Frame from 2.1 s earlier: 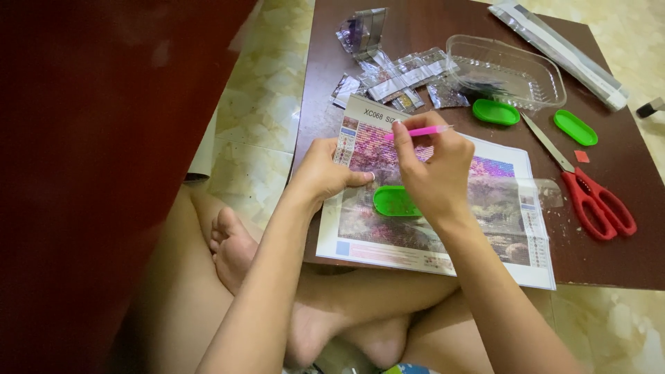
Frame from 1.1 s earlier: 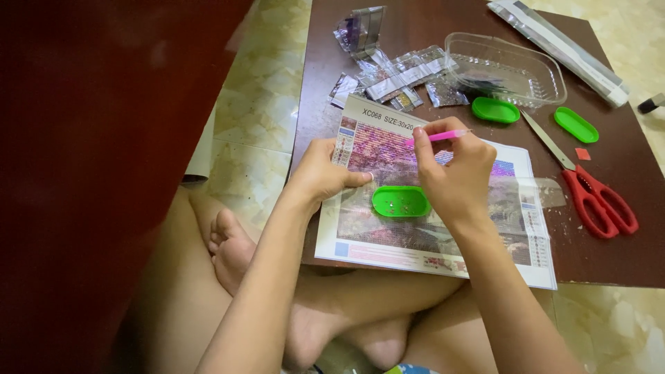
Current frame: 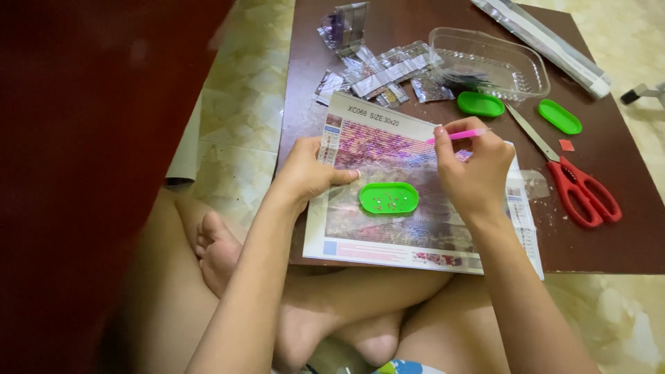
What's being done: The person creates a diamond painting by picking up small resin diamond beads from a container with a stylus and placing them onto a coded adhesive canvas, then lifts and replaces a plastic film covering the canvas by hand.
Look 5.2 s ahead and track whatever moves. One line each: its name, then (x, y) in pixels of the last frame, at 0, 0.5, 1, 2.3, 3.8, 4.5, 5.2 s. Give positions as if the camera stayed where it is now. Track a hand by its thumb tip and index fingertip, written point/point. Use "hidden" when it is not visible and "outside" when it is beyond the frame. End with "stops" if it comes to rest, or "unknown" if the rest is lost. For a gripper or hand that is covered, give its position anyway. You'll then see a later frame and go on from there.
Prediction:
pink diamond painting stylus: (455, 136) (490, 141) (498, 151) (534, 112) (491, 112) (492, 95) (491, 103)
right hand: (441, 131)/(443, 134) (472, 136)/(475, 137) (483, 145)/(487, 145) (492, 104)/(492, 102) (436, 112)/(441, 107) (444, 106)/(451, 96) (428, 113)/(435, 102)

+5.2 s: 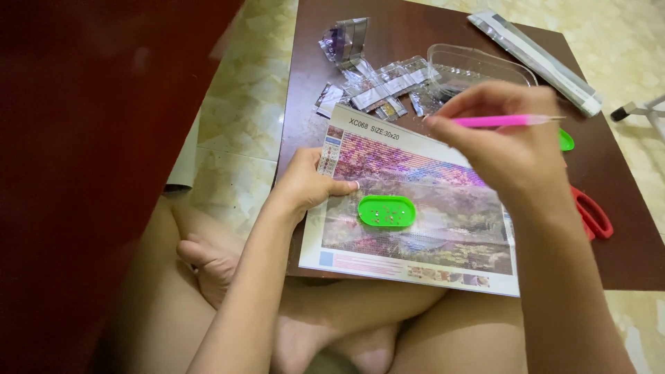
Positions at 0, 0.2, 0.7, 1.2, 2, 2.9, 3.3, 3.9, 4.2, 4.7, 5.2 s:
pink diamond painting stylus: (492, 122) (402, 150) (496, 120) (434, 142) (450, 132) (369, 156) (434, 132) (456, 146) (441, 151) (476, 150) (479, 178)
right hand: (431, 128)/(438, 118) (370, 153)/(383, 142) (427, 116)/(435, 114) (384, 137)/(392, 134) (390, 134)/(399, 129) (342, 159)/(348, 156) (391, 137)/(396, 133) (415, 153)/(421, 146) (409, 159)/(417, 151) (447, 157)/(453, 153) (466, 188)/(464, 147)

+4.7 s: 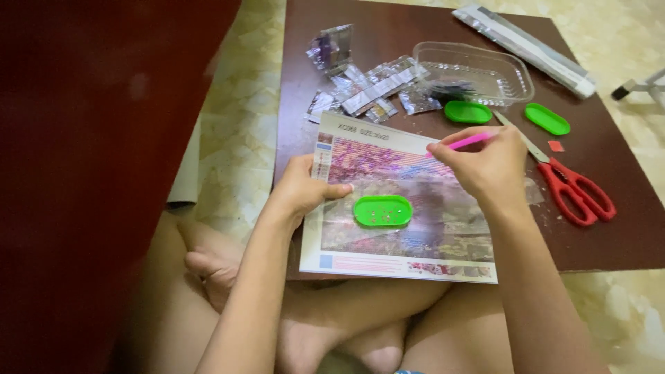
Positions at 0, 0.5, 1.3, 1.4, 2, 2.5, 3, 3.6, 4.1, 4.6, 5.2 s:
pink diamond painting stylus: (462, 143) (463, 171) (431, 194) (429, 193) (434, 190) (467, 152) (456, 152) (444, 155) (438, 155) (437, 159) (431, 161)
right hand: (434, 152)/(441, 148) (451, 182)/(447, 142) (406, 189)/(403, 197) (407, 188)/(403, 198) (412, 184)/(407, 197) (443, 142)/(438, 154) (431, 144)/(428, 156) (421, 143)/(418, 156) (414, 146)/(413, 157) stops

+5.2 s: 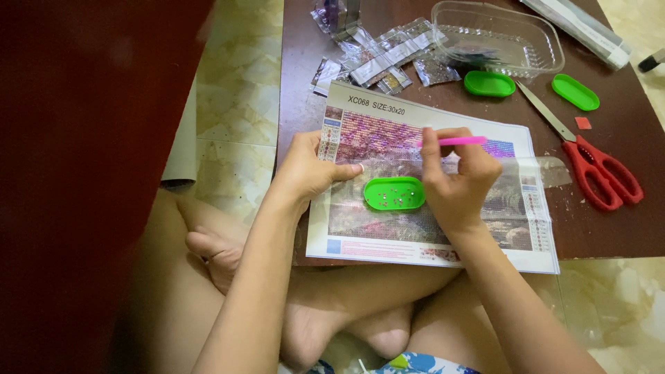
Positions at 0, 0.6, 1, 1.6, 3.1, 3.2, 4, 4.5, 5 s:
pink diamond painting stylus: (450, 141) (445, 141) (452, 138) (456, 136) (434, 190) (430, 189) (451, 142) (446, 141) (439, 144)
right hand: (430, 125)/(424, 139) (422, 128)/(420, 141) (429, 125)/(424, 137) (433, 122)/(427, 137) (409, 184)/(407, 188) (406, 184)/(406, 189) (424, 135)/(423, 141) (423, 137)/(421, 143) (415, 139)/(415, 143)

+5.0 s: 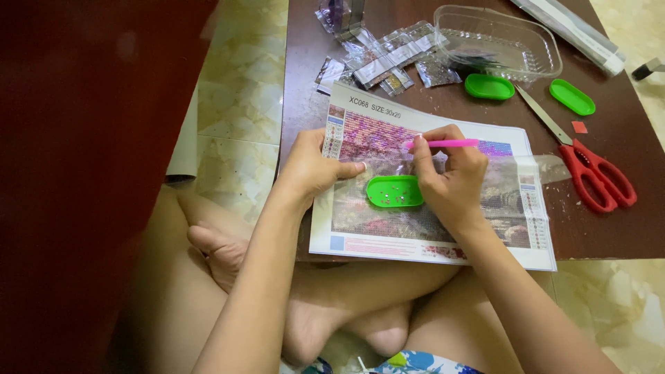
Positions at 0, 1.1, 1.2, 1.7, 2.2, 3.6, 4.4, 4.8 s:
pink diamond painting stylus: (442, 143) (447, 142) (446, 142) (441, 143) (445, 142) (477, 171) (438, 194) (468, 169)
right hand: (418, 138)/(418, 142) (423, 137)/(421, 145) (424, 137)/(421, 144) (418, 135)/(416, 144) (422, 136)/(420, 142) (450, 158)/(439, 158) (414, 195)/(408, 196) (440, 162)/(431, 165)

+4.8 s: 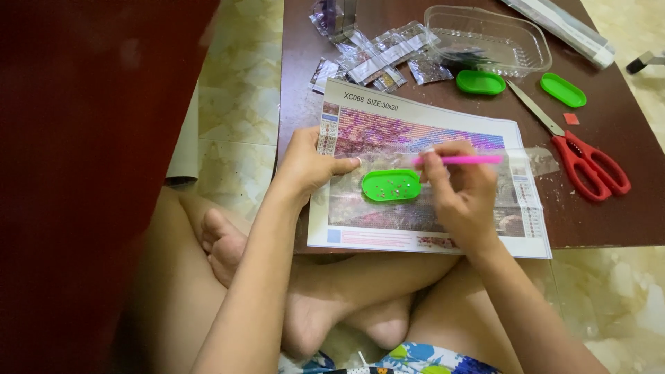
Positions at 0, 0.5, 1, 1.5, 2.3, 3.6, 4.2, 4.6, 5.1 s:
pink diamond painting stylus: (457, 160) (447, 138) (441, 140) (438, 140) (439, 141) (424, 178) (432, 170) (442, 139) (437, 141)
right hand: (430, 154)/(421, 158) (420, 131)/(416, 138) (416, 136)/(412, 140) (414, 136)/(411, 141) (415, 137)/(412, 142) (399, 174)/(397, 182) (404, 162)/(398, 168) (417, 134)/(413, 141) (414, 136)/(412, 143)

